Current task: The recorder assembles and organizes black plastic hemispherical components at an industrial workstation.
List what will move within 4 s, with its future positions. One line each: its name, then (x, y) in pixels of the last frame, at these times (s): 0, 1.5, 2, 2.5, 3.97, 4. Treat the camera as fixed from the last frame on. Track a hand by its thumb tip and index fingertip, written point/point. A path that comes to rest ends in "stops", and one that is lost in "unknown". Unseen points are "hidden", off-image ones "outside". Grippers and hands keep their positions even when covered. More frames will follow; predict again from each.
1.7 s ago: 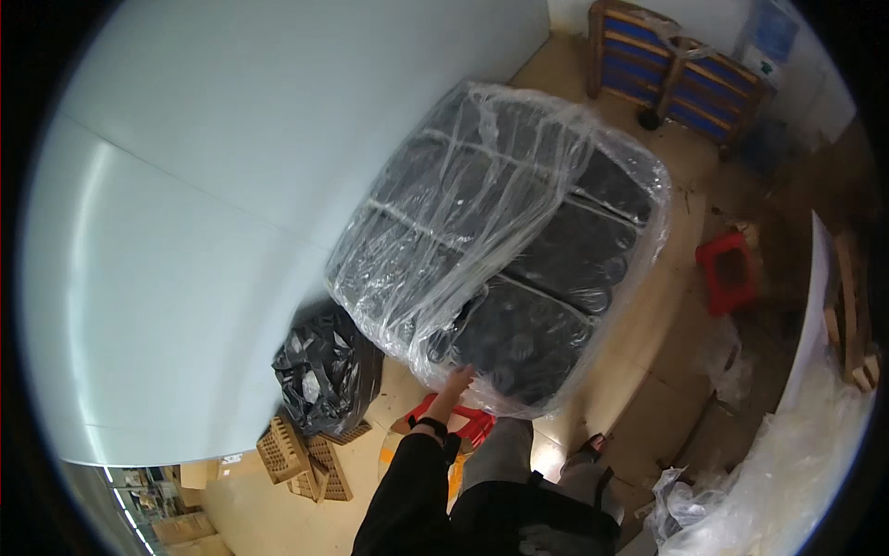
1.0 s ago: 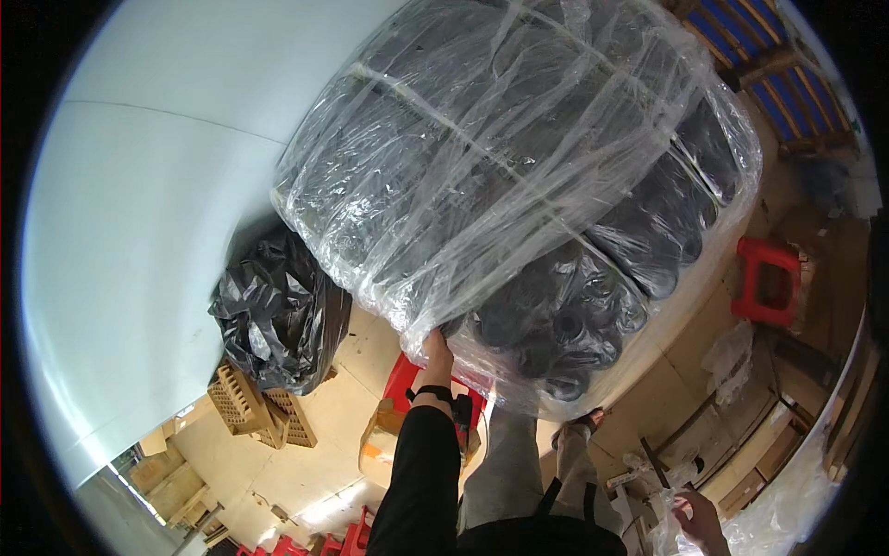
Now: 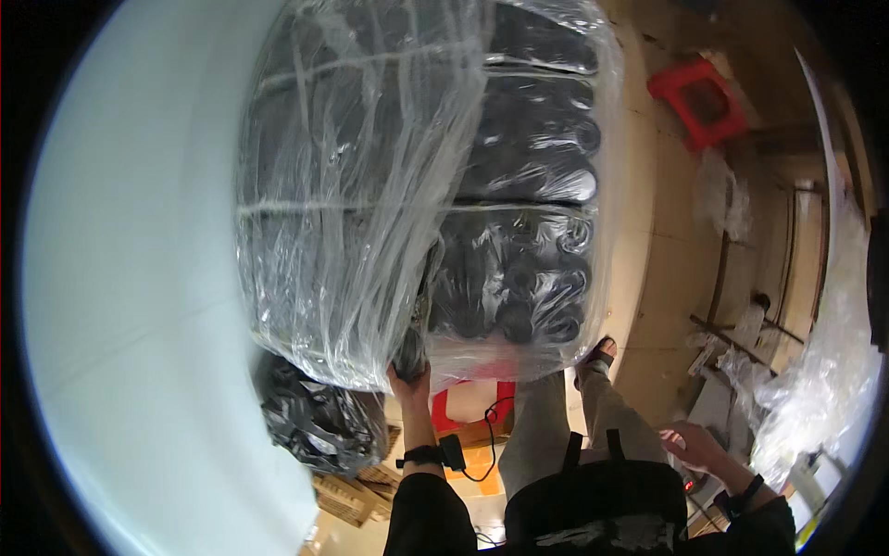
clear plastic bag of black shells: (493, 285) (629, 359) (548, 336) (524, 319) (632, 512) (649, 512)
left hand: (385, 361)/(396, 350) (573, 419)/(556, 402) (527, 427)/(526, 412) (520, 419)/(512, 401) (522, 531)/(519, 510) (525, 527)/(522, 505)
right hand: (665, 443)/(663, 433) (550, 347)/(543, 341) (562, 317)/(547, 324) (567, 299)/(559, 312) (598, 388)/(599, 380) (610, 385)/(611, 377)

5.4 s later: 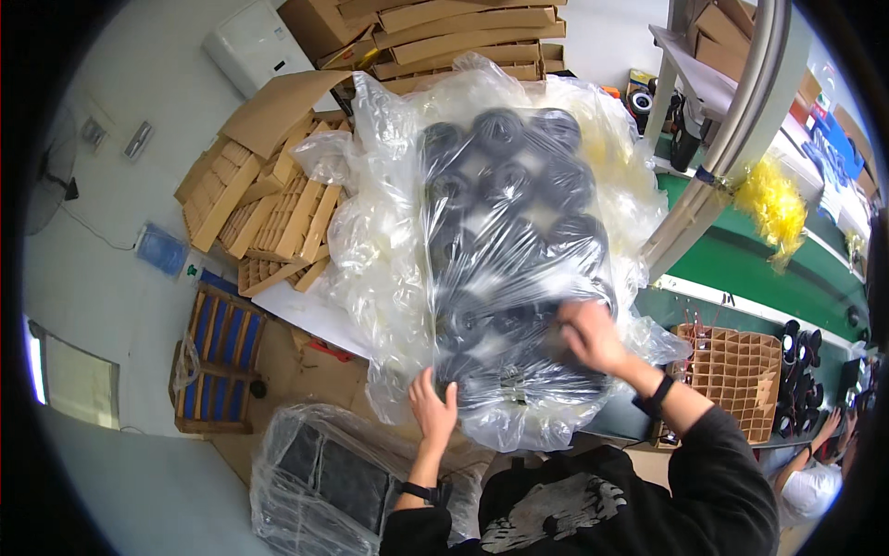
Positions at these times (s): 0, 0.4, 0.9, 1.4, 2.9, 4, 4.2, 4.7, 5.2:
black half shell with grille: hidden hidden hidden (566, 380) (567, 380) (577, 383) (576, 390) (598, 390) (716, 358)
plain black half shell: hidden hidden hidden hidden (567, 388) (569, 391) (567, 397) (585, 396) (696, 352)
left hand: (454, 385)/(435, 370) (507, 360)/(519, 344) (502, 368)/(500, 361) (483, 367)/(468, 365) (582, 401)/(575, 380) (580, 425)/(575, 420) (581, 431)/(577, 426) (533, 409)/(536, 383) (552, 415)/(543, 388)
right hand: (571, 333)/(569, 317) (548, 359)/(532, 343) (551, 374)/(547, 364) (623, 346)/(636, 343) (582, 433)/(588, 408) (589, 417)/(597, 357) (590, 423)/(600, 360) (610, 421)/(620, 364) (744, 361)/(707, 351)

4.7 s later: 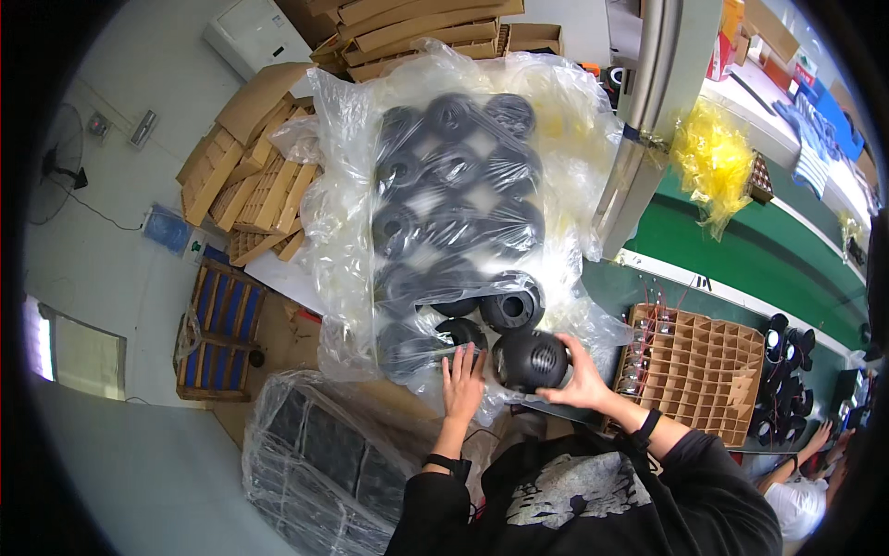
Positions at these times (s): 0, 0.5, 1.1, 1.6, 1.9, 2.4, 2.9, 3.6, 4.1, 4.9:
black half shell with grille: (533, 360) (664, 339) (662, 365) (630, 376) (625, 375) (619, 367) (583, 384) (596, 439) (683, 406) (644, 379)
plain black half shell: (517, 364) (639, 330) (675, 332) (669, 350) (659, 345) (655, 335) (614, 361) (644, 415) (739, 340) (733, 258)
left hand: (482, 377)/(482, 350) (487, 380)/(476, 351) (639, 360)/(629, 330) (622, 362)/(620, 337) (630, 364)/(617, 332) (628, 347)/(627, 317) (577, 366)/(572, 331) (554, 394)/(590, 344) (651, 363)/(658, 401) (608, 336)/(629, 368)
right hand: (542, 393)/(558, 336) (695, 347)/(655, 331) (640, 402)/(697, 354) (660, 399)/(665, 381) (676, 378)/(674, 377) (684, 383)/(667, 386) (805, 192)/(807, 189) (638, 449)/(640, 355) (757, 332)/(731, 317) (748, 250)/(742, 268)

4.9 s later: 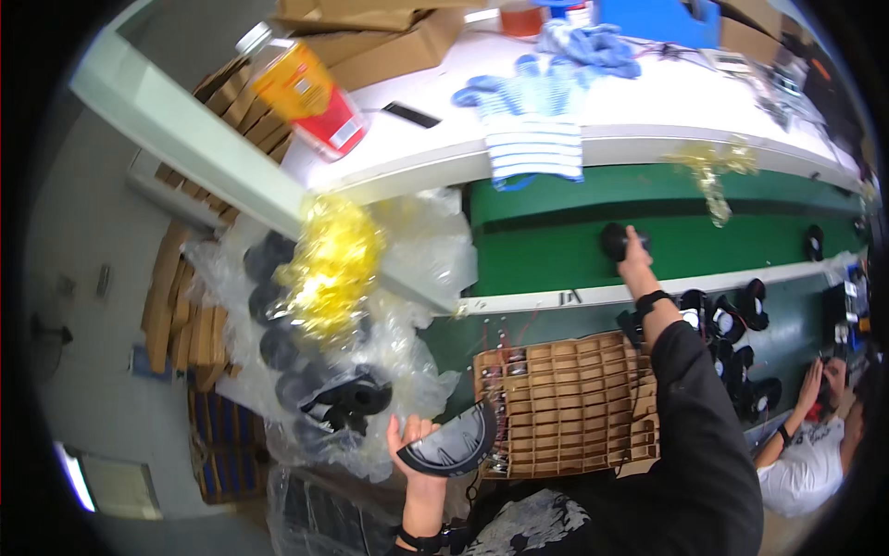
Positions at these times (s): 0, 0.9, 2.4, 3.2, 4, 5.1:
black half shell with grille: (450, 442) (308, 435) (428, 477) (425, 479) (443, 460) (458, 474)
plain black half shell: (618, 242) (727, 225) stops
small silver speaker with wires: hidden (512, 369) (512, 369) (515, 367) (540, 403) (458, 466)
left hand: (390, 416)/(410, 441) (277, 438)/(287, 432) (389, 463)/(437, 449) (397, 461)/(446, 449) (415, 426)/(473, 424) (444, 423)/(492, 431)
right hand: (631, 227)/(638, 245) (392, 321)/(403, 305) (530, 368)/(534, 366) (544, 375)/(544, 371) (544, 410)/(546, 386) (482, 471)/(474, 462)

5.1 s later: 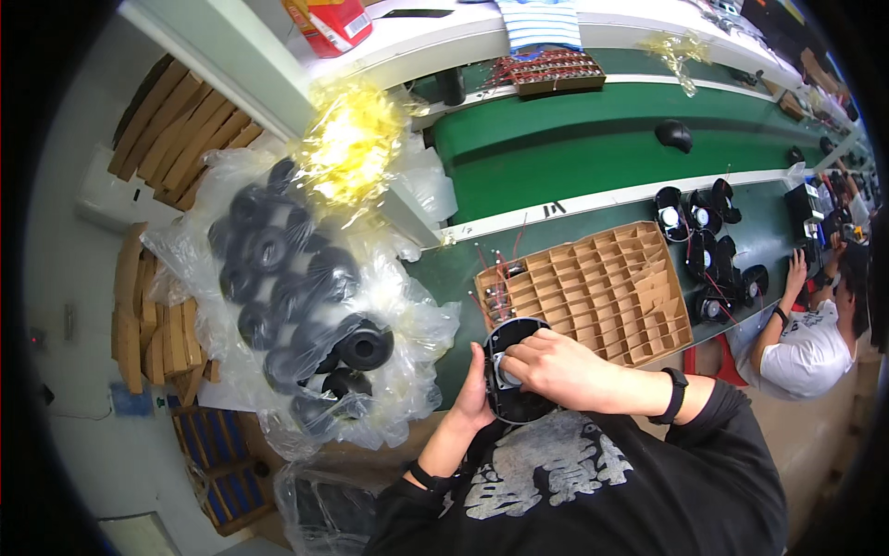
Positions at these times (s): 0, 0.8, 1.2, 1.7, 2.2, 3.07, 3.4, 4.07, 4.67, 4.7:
black half shell with grille: (520, 371) (675, 276) (771, 228) (746, 231) stops
black half shell with grille: (364, 345) (364, 345) (364, 345) (364, 345) (365, 348) (413, 385) (432, 382) (443, 375) (452, 366) (454, 365)
plain black half shell: (364, 338) (364, 338) (364, 338) (364, 338) (362, 340) (408, 347) (428, 341) (441, 335) (451, 326) (453, 324)
small silver speaker with wires: (510, 370) (649, 280) (771, 232) hidden hidden hidden hidden hidden hidden hidden
strip of clear yellowish tape: hidden hidden hidden hidden hidden (443, 352) (464, 352) (481, 342) (484, 335) (484, 332)
left hand: (470, 342)/(521, 340) (534, 321)/(563, 332) (443, 347)/(451, 351) (378, 395)/(377, 393) (392, 344)/(370, 337) (414, 394)/(412, 381) (432, 403)/(428, 384) (455, 375)/(447, 375) (456, 365)/(448, 365) (455, 359)/(448, 358)
right hand: (530, 377)/(521, 368) (691, 277)/(685, 277) (767, 248)/(762, 249) (746, 239)/(748, 239) (711, 229)/(709, 221) (461, 389)/(452, 339) (487, 382)/(477, 344) (501, 363)/(496, 346) (488, 353)/(497, 337) (487, 350)/(496, 335)

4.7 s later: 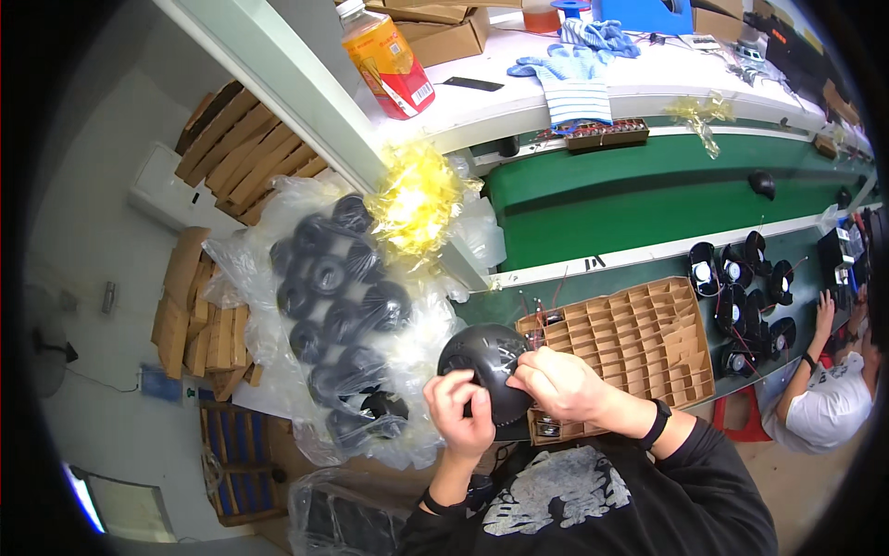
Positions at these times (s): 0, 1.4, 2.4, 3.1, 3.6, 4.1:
black half shell with grille: (483, 391) (489, 445) (548, 391) (477, 406) (424, 412) (496, 423)
plain black half shell: (486, 356) (477, 416) (649, 223) (651, 213) stops
strip of clear yellowish tape: (513, 367) hidden hidden (523, 366) (427, 186) hidden
left hand: (486, 388)/(480, 387) (460, 415)/(471, 372) (486, 359)/(516, 373) (410, 378)/(433, 382) (371, 434)/(417, 425) (515, 478)/(504, 458)
right hand: (514, 383)/(522, 370) (549, 469)/(489, 435) (670, 202)/(650, 217) (540, 364)/(538, 357) (435, 208)/(448, 156) (515, 403)/(512, 359)

